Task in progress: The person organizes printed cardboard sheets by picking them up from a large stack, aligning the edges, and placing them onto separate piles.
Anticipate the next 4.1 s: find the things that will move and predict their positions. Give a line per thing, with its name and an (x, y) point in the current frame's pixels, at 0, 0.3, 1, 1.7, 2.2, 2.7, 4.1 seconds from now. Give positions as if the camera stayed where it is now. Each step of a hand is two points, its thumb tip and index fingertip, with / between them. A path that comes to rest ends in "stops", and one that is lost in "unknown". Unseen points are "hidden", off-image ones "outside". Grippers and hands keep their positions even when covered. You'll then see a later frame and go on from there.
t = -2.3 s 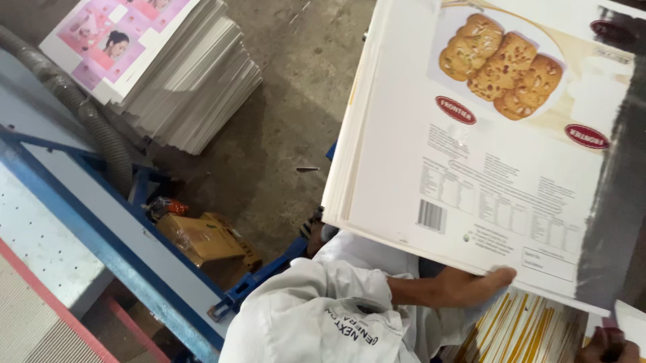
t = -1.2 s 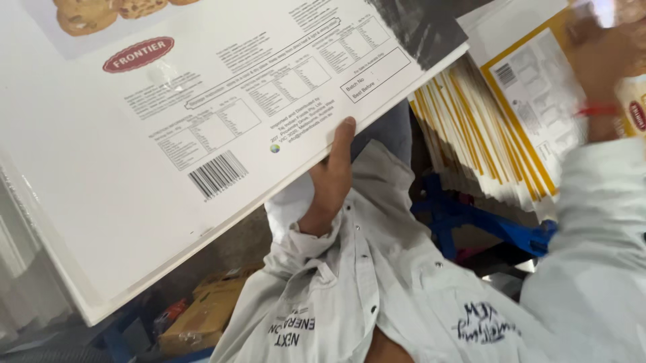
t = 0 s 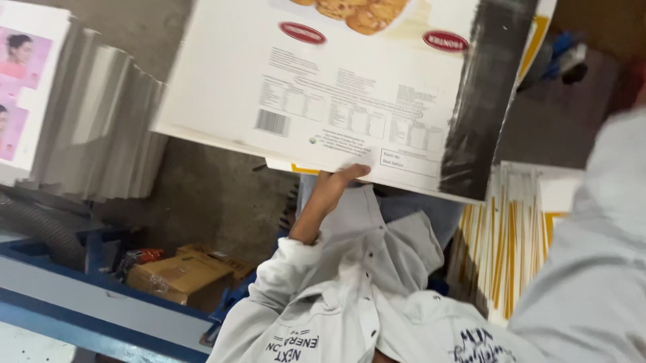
bundle of printed cookie box sheets: (353, 61) (390, 11) (443, 53) (455, 3) (398, 38) (398, 30) (384, 54)
long red knife with wooden handle: hidden (424, 201) (331, 210) stops
left hand: (364, 166)/(364, 154) (374, 131)/(374, 124) (389, 161)/(397, 149) (273, 62)/(273, 63) (281, 62)/(279, 55) (289, 33)/(275, 32) (281, 117)/(277, 103)
right hand: (610, 35)/(602, 53) (450, 208)/(443, 191) (542, 158)/(553, 136) (377, 117)/(382, 84) (327, 151)/(329, 121) (511, 38)/(503, 51) (459, 150)/(473, 137)

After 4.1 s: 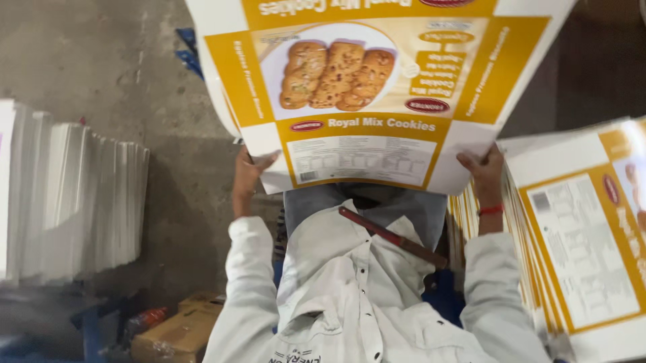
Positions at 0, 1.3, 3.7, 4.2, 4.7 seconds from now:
bundle of printed cookie box sheets: (368, 76) outside outside stops
long red knife with wooden handle: (392, 237) (392, 237) (499, 124) (388, 135) (481, 114)
bundle of printed cookie box sheets: hidden hidden (386, 65) (403, 49) (369, 12)
roll of laminated cookie box sheets: (254, 53) (254, 53) (355, 107) (369, 97) (355, 90)
left hand: (276, 152)/(268, 138) (585, 186)/(566, 183) (358, 47)/(335, 11) (350, 79)/(348, 40) (346, 31)/(346, 6)
right hand: (457, 152)/(466, 137) outside (512, 119)/(498, 125) (410, 139)/(404, 148) (494, 117)/(482, 121)

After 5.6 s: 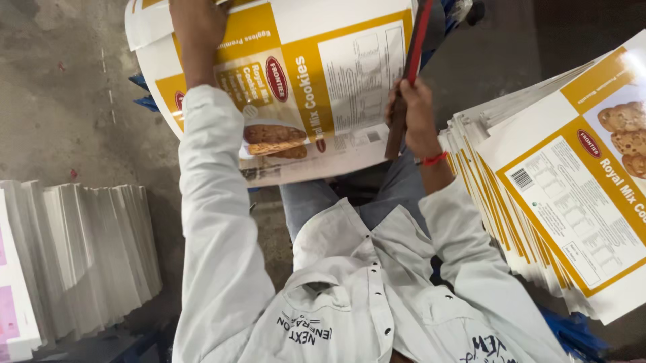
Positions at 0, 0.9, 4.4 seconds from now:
long red knife with wooden handle: (409, 76) (390, 104) (370, 108)
bundle of printed cookie box sheets: (202, 10) (303, 62) outside
roll of laminated cookie box sheets: (288, 86) (315, 119) (277, 68)
left hand: (222, 3)/outside (272, 98)/(271, 63) outside
right hand: (404, 80)/(397, 86) (384, 99)/(387, 101) (372, 104)/(362, 108)

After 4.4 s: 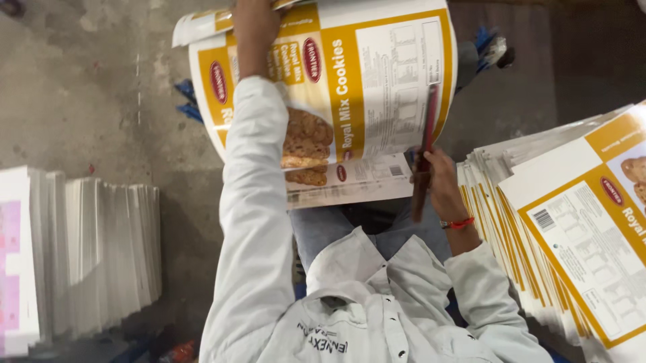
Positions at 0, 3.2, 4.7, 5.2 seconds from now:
long red knife with wooden handle: (426, 151) (460, 94) (358, 167) (421, 158)
bundle of printed cookie box sheets: (252, 15) hidden (345, 72) (347, 94)
roll of laminated cookie box sheets: (328, 96) hidden (364, 159) (364, 159)
right hand: (429, 148)/(417, 150) (452, 90)/(451, 91) (360, 155)/(355, 146) (424, 151)/(418, 145)

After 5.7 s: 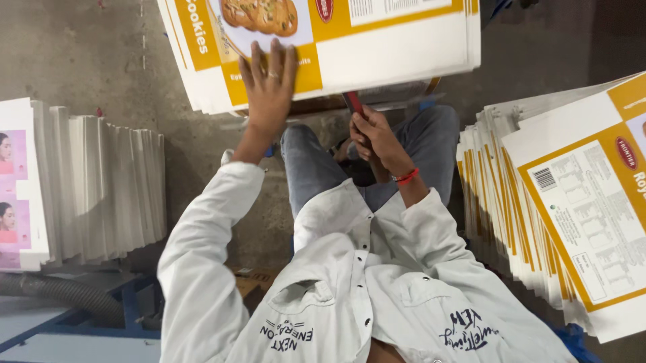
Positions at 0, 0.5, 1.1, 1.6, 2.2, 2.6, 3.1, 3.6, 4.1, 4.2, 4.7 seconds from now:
long red knife with wooden handle: (361, 121) (410, 41) (363, 67) (442, 36) (346, 61) (458, 27) (350, 61) (433, 43) (361, 90) (361, 103) (367, 212)
bundle of printed cookie box sheets: (323, 35) (321, 21) (318, 2) outside outside outside outside outside (309, 3) (311, 4) (309, 15)
roll of laminated cookie box sheets: (333, 103) (333, 91) (334, 76) (318, 42) (329, 71) (320, 54) (328, 61) (307, 67) (323, 80) stops
right hand: (355, 114)/(354, 125) (412, 64)/(406, 74) (360, 70)/(358, 83) (440, 44)/(432, 56) (342, 79)/(343, 90) (454, 33)/(445, 43) (349, 74)/(351, 87) (431, 45)/(422, 57) (363, 86)/(367, 101) (373, 123)/(376, 135) (453, 144)/(439, 142)

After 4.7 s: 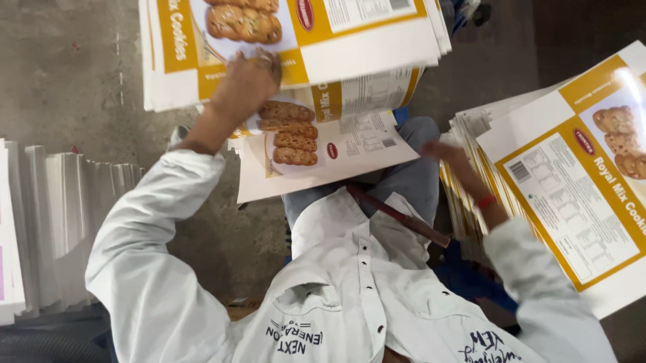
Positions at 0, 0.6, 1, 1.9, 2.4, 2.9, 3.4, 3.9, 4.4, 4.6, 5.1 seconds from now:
long red knife with wooden handle: (399, 215) (399, 215) (399, 215) (399, 215) (399, 215) (399, 215) (399, 215) (399, 215) (399, 215) (384, 214) (363, 213)
bundle of printed cookie box sheets: (293, 35) (315, 80) (351, 88) (284, 78) (285, 64) (316, 71) (298, 89) (365, 24) (298, 34) (292, 49) (285, 66)
left hand: (263, 75)/(270, 57) (262, 168)/(252, 141) (223, 141)/(245, 136) (251, 170)/(248, 158) (204, 189)/(202, 181) (187, 189)/(200, 191) (128, 203)/(138, 197) (180, 129)/(190, 118) (225, 113)/(223, 101) (300, 154)/(303, 136) (355, 143)/(355, 136)
right hand: (436, 147)/(423, 147) (420, 117)/(418, 110) (445, 148)/(441, 132) (377, 105)/(362, 100) (338, 127)/(336, 125) (471, 14)/(464, 3) (479, 52)/(473, 42) (541, 49)/(554, 10) (285, 146)/(262, 121) (260, 153)/(246, 126) (380, 223)/(379, 205)

